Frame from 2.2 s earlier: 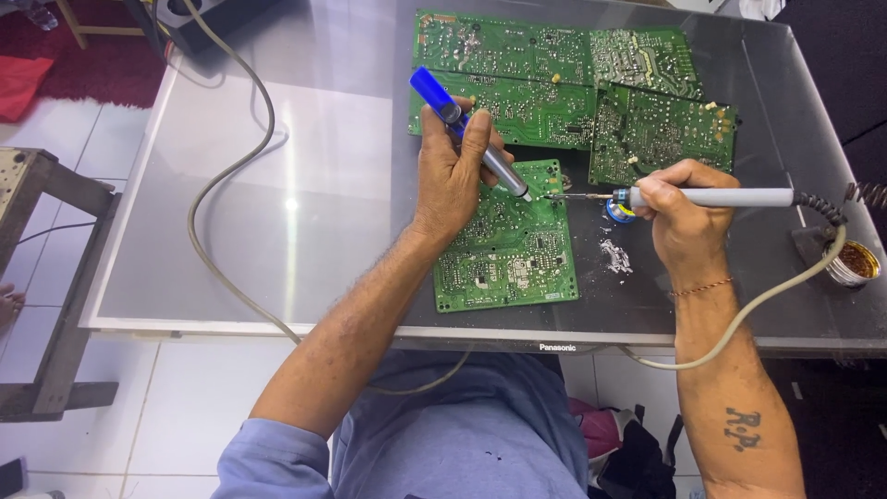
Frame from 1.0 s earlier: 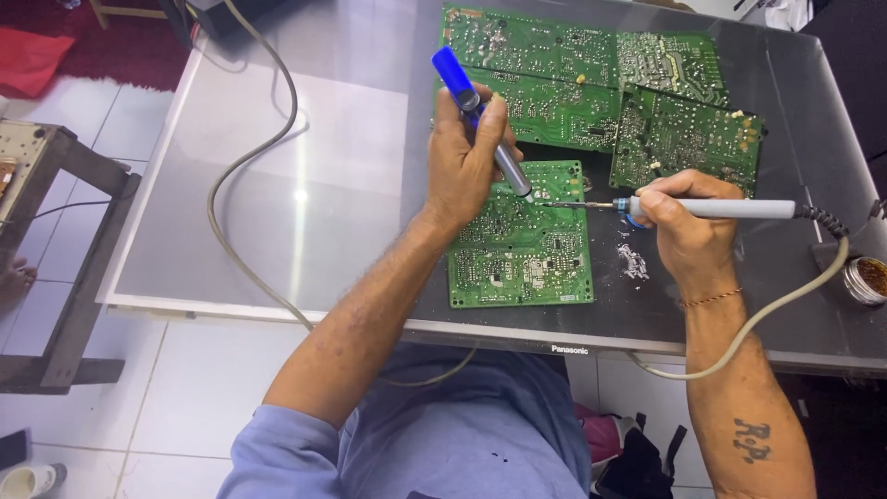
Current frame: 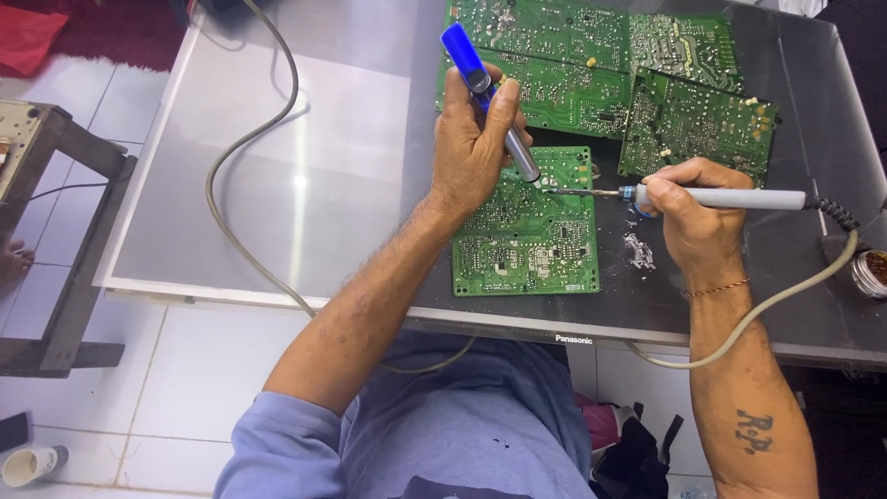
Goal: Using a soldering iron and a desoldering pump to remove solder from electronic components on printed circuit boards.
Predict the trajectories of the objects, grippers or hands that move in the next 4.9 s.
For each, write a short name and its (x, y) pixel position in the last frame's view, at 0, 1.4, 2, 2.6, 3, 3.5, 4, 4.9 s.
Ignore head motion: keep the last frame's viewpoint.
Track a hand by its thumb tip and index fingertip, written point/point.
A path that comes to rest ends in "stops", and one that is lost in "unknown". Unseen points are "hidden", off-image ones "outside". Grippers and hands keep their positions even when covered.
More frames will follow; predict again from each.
blue and silver desoldering pump: (493, 107) (500, 113) (497, 110) (502, 108) (507, 98) (515, 90) (513, 110) (486, 97)
left hand: (509, 88)/(499, 78) (516, 93)/(509, 87) (512, 92)/(502, 85) (515, 89)/(508, 81) (483, 42)/(539, 89) (536, 76)/(527, 62) (535, 106)/(527, 93) (488, 79)/(489, 73)
right hand: (652, 183)/(649, 184) (657, 189)/(658, 195) (657, 185)/(656, 192) (656, 182)/(657, 194) (656, 185)/(655, 192) (655, 185)/(656, 190) (659, 184)/(660, 192) (669, 184)/(666, 189)

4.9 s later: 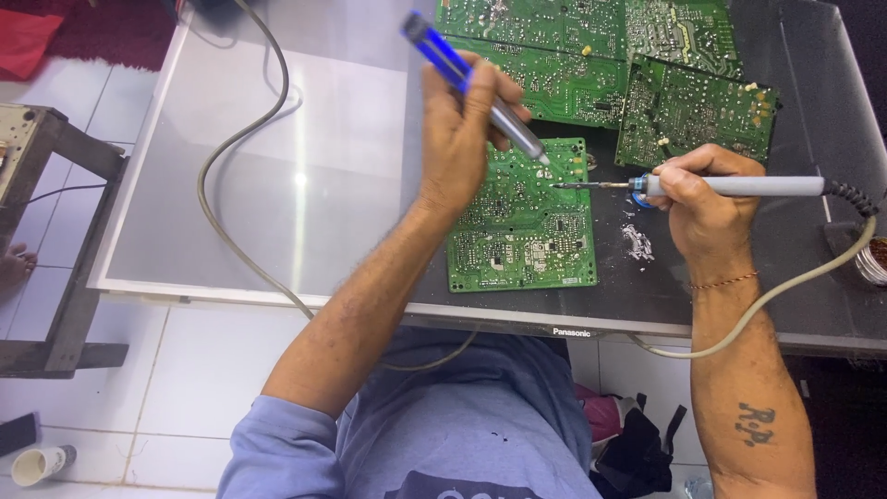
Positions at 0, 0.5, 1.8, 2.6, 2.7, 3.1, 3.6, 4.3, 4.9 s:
blue and silver desoldering pump: (477, 89) (487, 99) (493, 103) (489, 98) (487, 99) (473, 80) (492, 87) (503, 106) (498, 110)
left hand: (478, 70)/(479, 64) (502, 86)/(498, 80) (511, 95)/(507, 85) (501, 84)/(501, 79) (497, 79)/(503, 70) outside/(491, 81) (479, 31)/(513, 34) (526, 98)/(517, 93) (521, 104)/(513, 96)
right hand: (666, 173)/(663, 179) (668, 176)/(667, 180) (651, 183)/(648, 183) (648, 183)/(647, 183) (646, 182)/(647, 184) (649, 182)/(648, 180) (648, 181)/(649, 181) (650, 184)/(649, 182) (650, 187)/(651, 191)

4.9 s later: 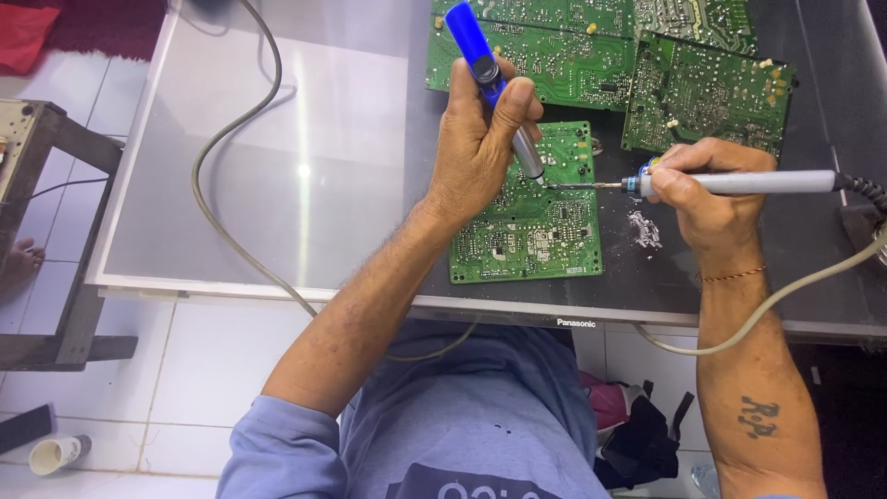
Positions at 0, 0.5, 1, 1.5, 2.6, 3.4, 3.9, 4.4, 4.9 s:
blue and silver desoldering pump: (498, 94) (508, 99) (454, 79) (493, 98) (494, 96) (492, 95) (457, 76) (465, 73) (499, 91)
grey corded soldering iron: (710, 183) (711, 183) (725, 175) (705, 183) (702, 184) (689, 237) (694, 232) (692, 232) (697, 227)
left hand: (521, 86)/(513, 79) (530, 94)/(520, 85) (453, 50)/(460, 48) (512, 79)/(512, 81) (514, 83)/(511, 84) (513, 81)/(510, 84) outside/(487, 82) (445, 20)/outside (525, 88)/(508, 72)
right hand: (658, 173)/(659, 177) (661, 173)/(664, 176) (681, 166)/(680, 161) (657, 175)/(661, 177) (654, 177)/(655, 179) (635, 211)/(644, 217) (647, 214)/(651, 213) (647, 211)/(652, 212) (650, 204)/(657, 211)

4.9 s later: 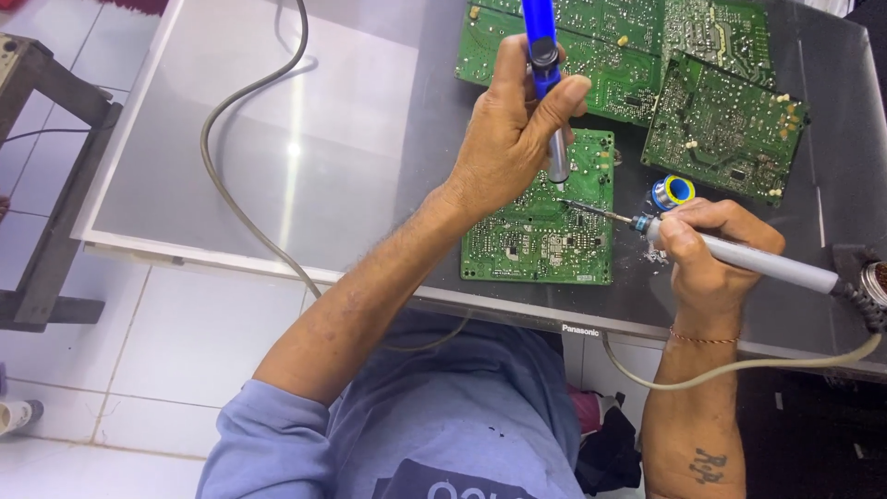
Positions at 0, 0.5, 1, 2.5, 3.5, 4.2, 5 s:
blue and silver desoldering pump: (549, 86) (552, 97) (526, 86) (537, 54) (550, 74) stops
grey corded soldering iron: (714, 247) (715, 247) (728, 246) (766, 185) (753, 185) (746, 212) (746, 213)
left hand: (579, 86)/(559, 68) (582, 101)/(562, 89) (534, 63)/(528, 59) (559, 36)/(541, 26) (572, 66)/(557, 52) (586, 76)/(557, 61) (583, 75)/(551, 62)
right hand: (669, 220)/(675, 228) (670, 223)/(672, 230) (689, 221)/(693, 219) (715, 169)/(709, 169) (702, 169)/(701, 172) (693, 188)/(694, 193) (696, 184)/(696, 192)

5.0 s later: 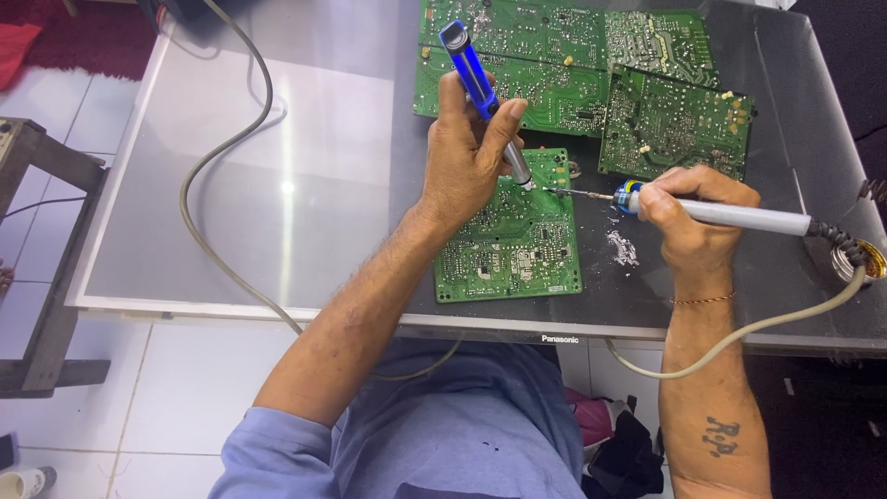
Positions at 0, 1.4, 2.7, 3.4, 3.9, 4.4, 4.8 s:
grey corded soldering iron: (696, 211) (689, 224) stops
right hand: (646, 189)/(648, 196) (642, 199)/(648, 210) stops

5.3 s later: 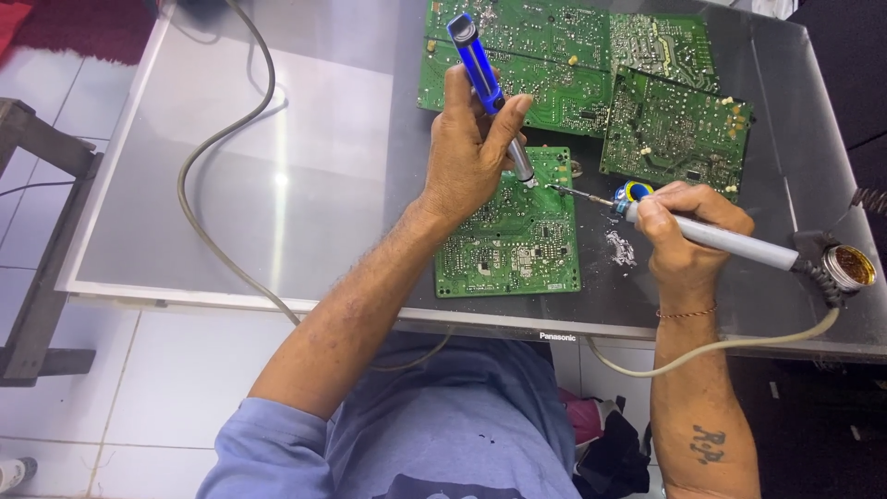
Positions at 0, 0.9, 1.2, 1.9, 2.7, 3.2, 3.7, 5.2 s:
grey corded soldering iron: (687, 230) (681, 237) (686, 232) (686, 229) (696, 223) (699, 220) (799, 249) outside
right hand: (647, 201)/(652, 214) (637, 209)/(643, 218) (641, 205)/(647, 215) (644, 198)/(648, 215) (658, 195)/(657, 212) (661, 194)/(657, 205) (756, 210)/(764, 212) outside

